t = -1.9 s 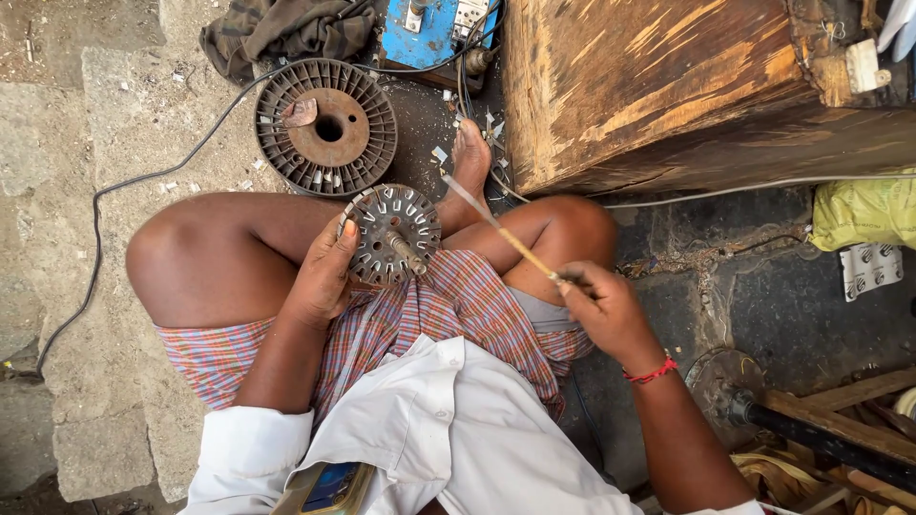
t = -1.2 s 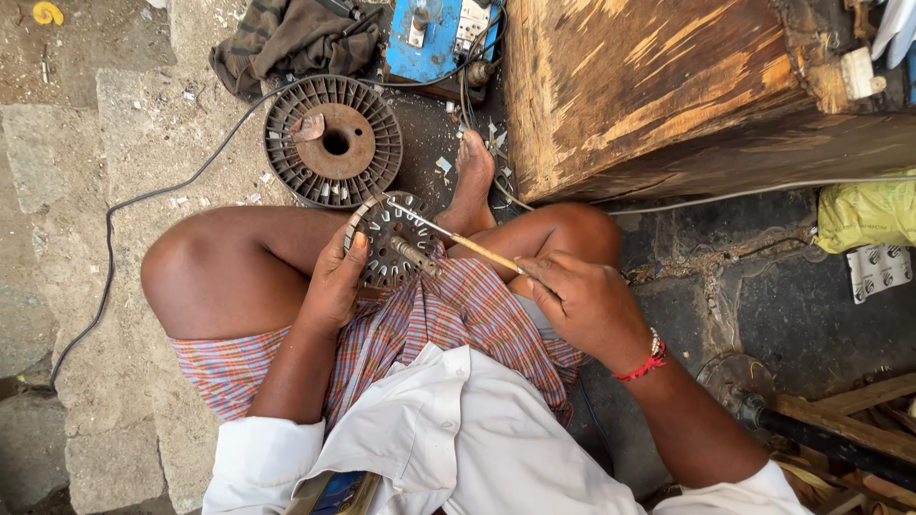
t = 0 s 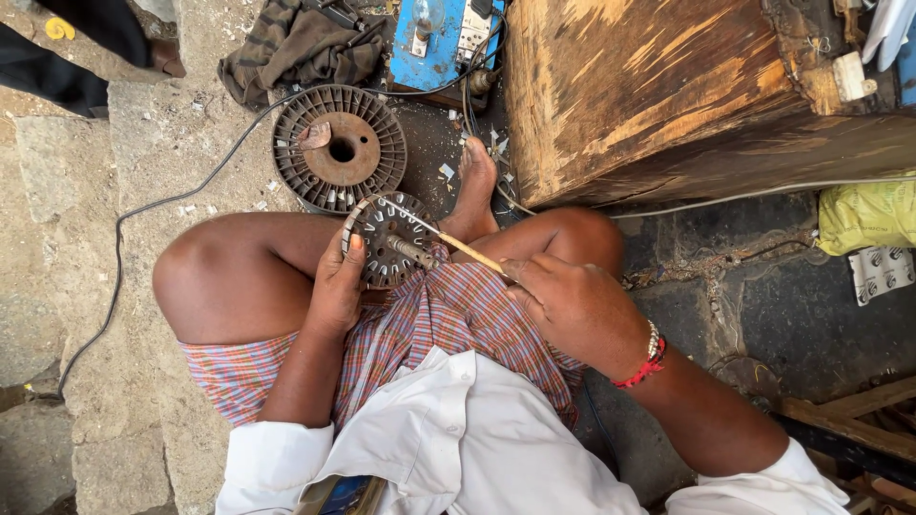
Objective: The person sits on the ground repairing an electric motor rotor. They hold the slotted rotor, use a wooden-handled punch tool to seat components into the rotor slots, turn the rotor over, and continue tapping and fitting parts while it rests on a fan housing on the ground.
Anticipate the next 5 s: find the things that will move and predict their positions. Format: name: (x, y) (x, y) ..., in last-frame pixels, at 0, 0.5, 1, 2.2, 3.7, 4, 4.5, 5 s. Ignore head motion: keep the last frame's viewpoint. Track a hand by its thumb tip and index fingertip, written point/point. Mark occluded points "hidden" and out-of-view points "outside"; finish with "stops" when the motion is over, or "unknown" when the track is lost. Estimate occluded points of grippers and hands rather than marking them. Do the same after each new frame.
slotted metal motor rotor with shaft: (389, 239) (387, 238) (388, 235) (387, 235) (374, 231) (374, 233) (371, 227) (349, 189)
wooden-handled punch tool: (458, 245) (457, 245) (456, 245) (448, 250) (427, 248) (433, 245) (467, 231) (641, 283)
left hand: (358, 236)/(372, 212) (353, 237)/(368, 216) (354, 235)/(369, 216) (355, 234)/(372, 218) (340, 232)/(354, 207) (343, 231)/(358, 210) (333, 226)/(347, 199) (274, 195)/(322, 163)
right hand: (510, 295)/(506, 267) (509, 295)/(500, 270) (506, 294)/(498, 269) (497, 305)/(489, 277) (480, 302)/(478, 272) (488, 298)/(479, 269) (529, 289)/(524, 256) (646, 315)/(657, 309)

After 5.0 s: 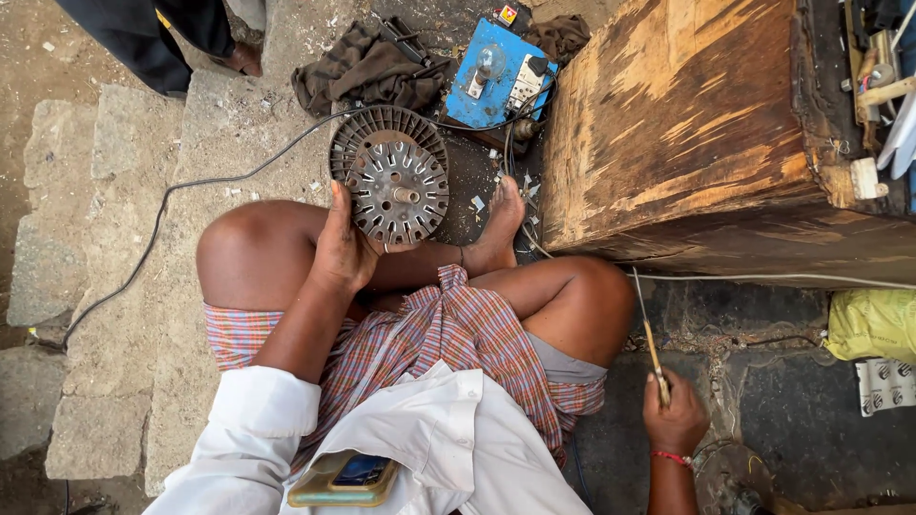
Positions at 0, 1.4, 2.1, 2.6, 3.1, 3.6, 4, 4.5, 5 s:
slotted metal motor rotor with shaft: (396, 193) (395, 205) (413, 219) (406, 221) (409, 225) (413, 218) (407, 219) (421, 234) (425, 234)
wooden-handled punch tool: (650, 336) hidden hidden (591, 407) (591, 407) (591, 407) (591, 407) (627, 380) (565, 296)
left hand: (332, 185)/(377, 167) (350, 173)/(386, 164) (395, 198)/(412, 172) (389, 197)/(408, 178) (396, 202)/(414, 184) (378, 191)/(397, 174) (366, 214)/(394, 198) (380, 222)/(406, 211) (396, 223)/(414, 202)
right hand: (651, 369)/(662, 365) (447, 181)/(441, 164) (423, 187)/(425, 173) (418, 192)/(419, 179) (421, 192)/(421, 187) (465, 161)/(469, 157) (650, 330)/(647, 331) (618, 384)/(622, 375) (579, 323)/(581, 304)

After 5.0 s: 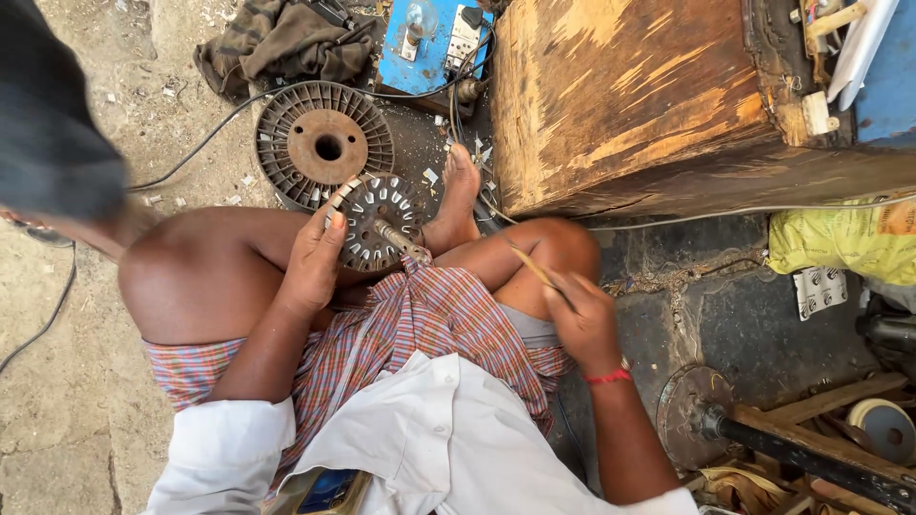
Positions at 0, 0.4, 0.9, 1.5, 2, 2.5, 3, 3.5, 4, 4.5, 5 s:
wooden-handled punch tool: (530, 265) (471, 235) (462, 228) (457, 238) (457, 241) (457, 237) (461, 230) (471, 224) (458, 232) (447, 240) (442, 229)
left hand: (340, 215)/(356, 188) (354, 218)/(358, 184) (372, 229)/(363, 186) (365, 220)/(365, 179) (360, 217)/(361, 179) (362, 219)/(360, 179) (381, 228)/(380, 186) (338, 206)/(349, 174) (344, 211)/(351, 176) (361, 219)/(352, 176) (356, 213)/(345, 174)
right hand: (550, 293)/(549, 273) (508, 262)/(499, 240) (511, 262)/(496, 234) (494, 276)/(484, 257) (494, 275)/(489, 255) (496, 272)/(490, 253) (505, 271)/(497, 246) (507, 258)/(502, 238) (501, 266)/(496, 247) (488, 278)/(472, 273) (485, 269)/(479, 250)

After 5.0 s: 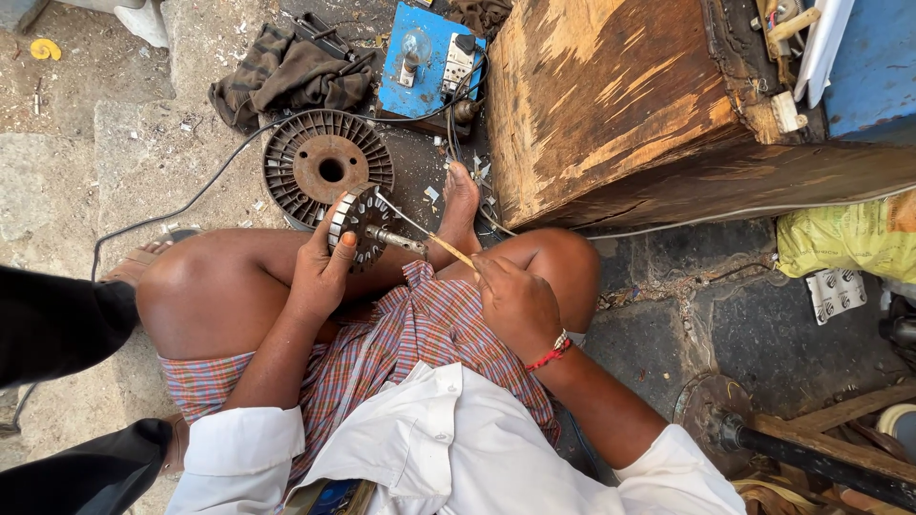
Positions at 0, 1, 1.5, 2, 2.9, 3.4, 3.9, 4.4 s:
slotted metal motor rotor with shaft: (362, 229) (369, 234) (373, 235) (372, 235) (370, 234) (368, 237) (382, 245) (370, 235)
wooden-handled punch tool: (441, 243) (463, 233) (461, 230) (461, 228) (466, 226) (460, 224) (464, 224) (630, 327)
left hand: (355, 230)/(345, 194) (347, 236)/(348, 209) (350, 238)/(350, 209) (349, 236)/(349, 207) (360, 239)/(353, 206) (363, 244)/(353, 209) (368, 246)/(367, 216) (324, 228)/(349, 214)
right hand: (481, 279)/(475, 261) (505, 260)/(501, 248) (506, 252)/(499, 240) (508, 251)/(502, 237) (515, 247)/(508, 231) (513, 248)/(504, 231) (509, 244)/(504, 235) (630, 334)/(636, 320)

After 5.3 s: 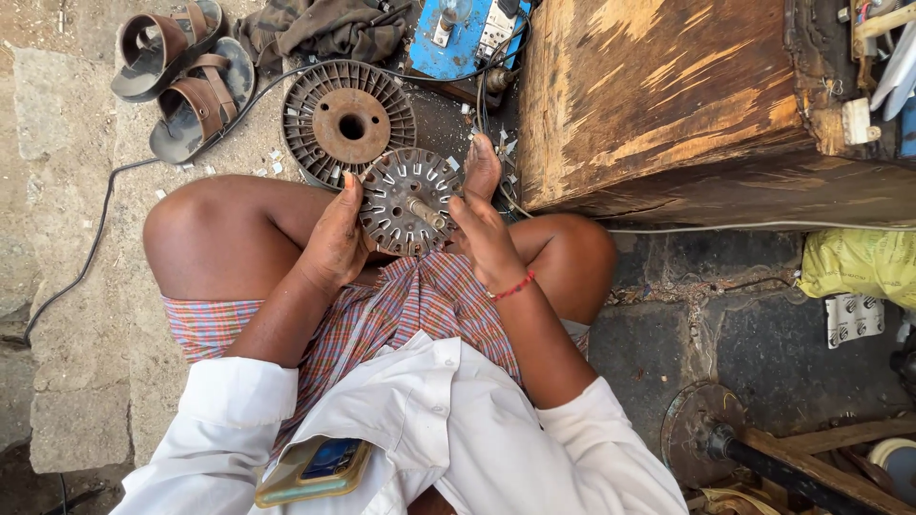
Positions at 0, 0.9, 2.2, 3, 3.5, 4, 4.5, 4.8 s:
slotted metal motor rotor with shaft: (409, 202) (423, 196) (365, 125) (363, 144) (350, 141) stops
left hand: (345, 175)/(395, 175) (368, 196)/(377, 188) (328, 118)/(329, 112) (316, 119)/(336, 120) (296, 120)/(317, 115) (297, 127)/(322, 116) stops
right hand: (456, 196)/(442, 188) (465, 185)/(451, 185) (388, 76)/(372, 99) (385, 108)/(380, 115) (364, 161)/(371, 141) (360, 167)/(373, 140) stops

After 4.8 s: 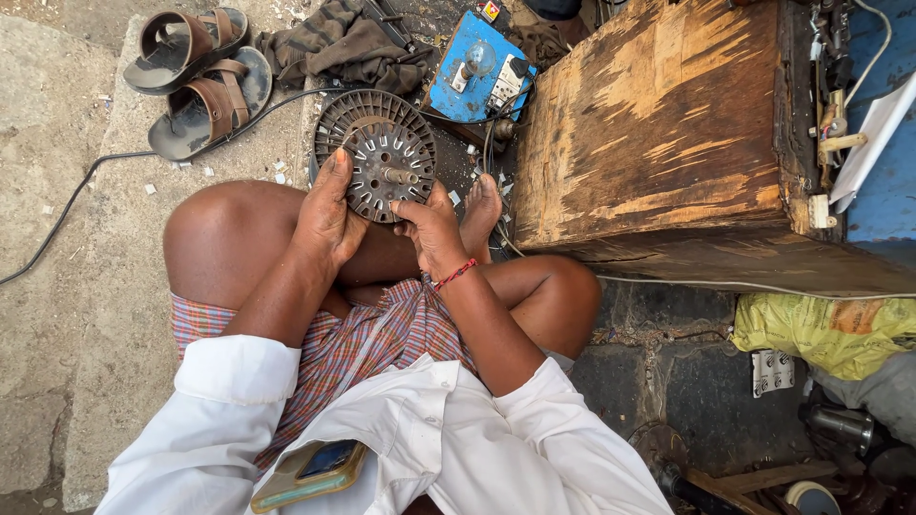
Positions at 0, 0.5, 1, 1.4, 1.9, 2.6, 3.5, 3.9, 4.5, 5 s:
slotted metal motor rotor with shaft: (386, 173) (387, 174) (385, 175) (387, 178) (387, 179) (387, 182) (390, 185) (399, 198) (394, 207) (397, 208)
left hand: (340, 151)/(362, 143) (339, 151)/(360, 143) (337, 152)/(362, 144) (336, 154)/(361, 147) (339, 156)/(361, 151) (340, 156)/(364, 151) (342, 161)/(366, 157) (358, 168)/(381, 164) (379, 186)/(374, 174) (362, 171)/(375, 173)
right hand: (393, 200)/(402, 172) (390, 198)/(425, 163) (389, 197)/(428, 158) (411, 206)/(441, 167) (403, 208)/(437, 168) (406, 211)/(421, 183) (409, 214)/(428, 181) (443, 186)/(430, 184) (437, 207)/(425, 199) (438, 206)/(428, 200)

